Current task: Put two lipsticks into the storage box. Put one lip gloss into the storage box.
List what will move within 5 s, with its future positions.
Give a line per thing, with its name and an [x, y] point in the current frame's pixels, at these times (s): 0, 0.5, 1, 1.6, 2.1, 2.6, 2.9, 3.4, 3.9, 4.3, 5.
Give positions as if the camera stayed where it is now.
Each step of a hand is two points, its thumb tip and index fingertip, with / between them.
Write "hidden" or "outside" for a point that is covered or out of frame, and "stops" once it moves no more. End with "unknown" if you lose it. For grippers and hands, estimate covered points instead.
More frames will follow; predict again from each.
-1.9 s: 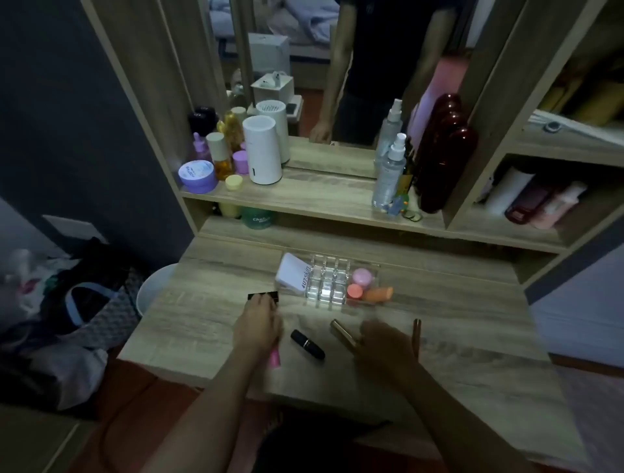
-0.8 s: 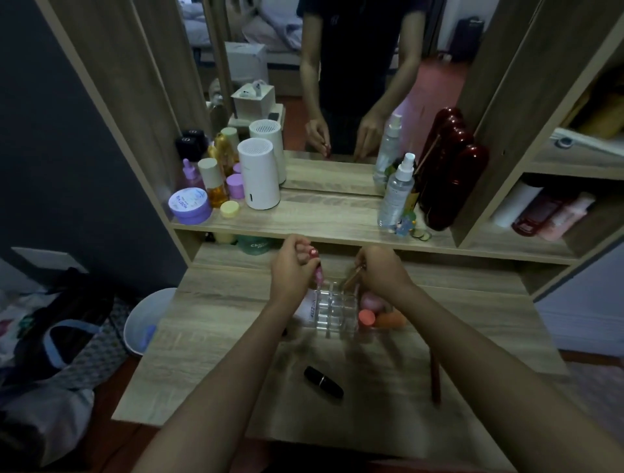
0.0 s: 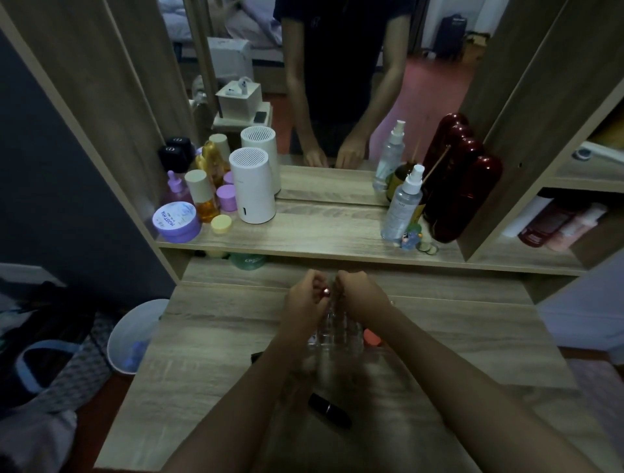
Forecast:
slim reddish-brown lip gloss: [456, 411] [456, 411] [441, 385] [435, 327] [384, 310] [368, 301] [358, 302] [355, 304] [355, 296] stops
square black and silver lipstick: [257, 357] [257, 357] [277, 355] [275, 357] [270, 358] [267, 357] [266, 356] [267, 329] [306, 301] [319, 305] [322, 312]
rounded black lipstick: [330, 411] [330, 411] [330, 411] [330, 411] [330, 411] [330, 411] [330, 411] [330, 411] [330, 411] [329, 407] [348, 310]
left hand: [327, 298]/[329, 283] [325, 296]/[323, 276] [276, 332]/[274, 318] [275, 346]/[272, 330] [268, 363]/[266, 340] [261, 363]/[265, 343] [257, 364]/[260, 349] [269, 334]/[270, 317] [305, 308]/[312, 293] [318, 314]/[323, 297] [323, 322]/[321, 312]
right hand: [339, 298]/[341, 286] [349, 299]/[345, 273] [433, 409]/[446, 401] [427, 345]/[431, 342] [394, 322]/[388, 310] [380, 309]/[370, 294] [367, 313]/[353, 300] [364, 306]/[352, 293] [355, 357]/[358, 337] [338, 415]/[333, 386] [352, 317]/[347, 299]

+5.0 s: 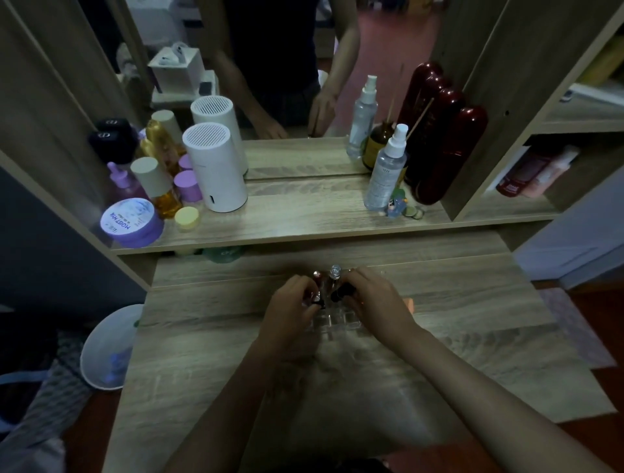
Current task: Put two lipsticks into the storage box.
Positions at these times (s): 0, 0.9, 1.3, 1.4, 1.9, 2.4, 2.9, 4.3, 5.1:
left hand: [317, 307]/[314, 297] [323, 298]/[317, 292] [336, 272]/[337, 256] [339, 275]/[339, 258] [338, 273]/[339, 258] [330, 278]/[328, 253] [317, 283]/[321, 271] [326, 305]/[314, 286] [268, 324]/[269, 309]
right hand: [347, 298]/[339, 281] [341, 301]/[328, 288] [350, 265]/[344, 255] [350, 268]/[342, 260] [350, 265]/[343, 263] [350, 268]/[347, 261] [338, 303]/[339, 287] [342, 298]/[335, 289] [410, 334]/[395, 323]

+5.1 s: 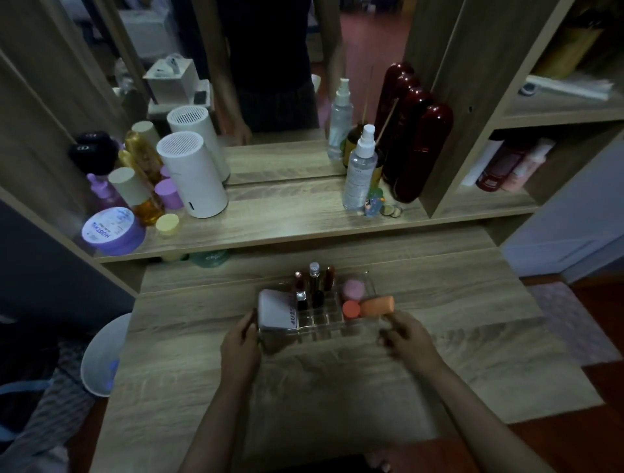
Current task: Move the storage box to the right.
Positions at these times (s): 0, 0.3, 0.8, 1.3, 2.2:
pink lipstick with metallic cap: [299, 282] [298, 281] [331, 277] [399, 268] [448, 259]
gold lipstick with silver top: [315, 276] [315, 275] [350, 272] [423, 264] [476, 255]
slim reddish-brown lip gloss: [329, 280] [330, 279] [365, 276] [436, 267] [488, 256]
square black and silver lipstick: [302, 300] [302, 300] [338, 297] [410, 286] [463, 276]
rounded black lipstick: [318, 298] [318, 298] [351, 294] [421, 285] [472, 275]
clear cosmetics storage box: [318, 309] [319, 308] [355, 305] [428, 295] [484, 285]
left hand: [252, 326]/[253, 312] [258, 328]/[257, 312] [293, 322]/[289, 305] [362, 312]/[355, 295] [413, 305]/[400, 288]
right hand: [393, 331]/[379, 321] [389, 330]/[374, 322] [415, 322]/[403, 320] [474, 319]/[472, 316] [525, 299]/[514, 296]

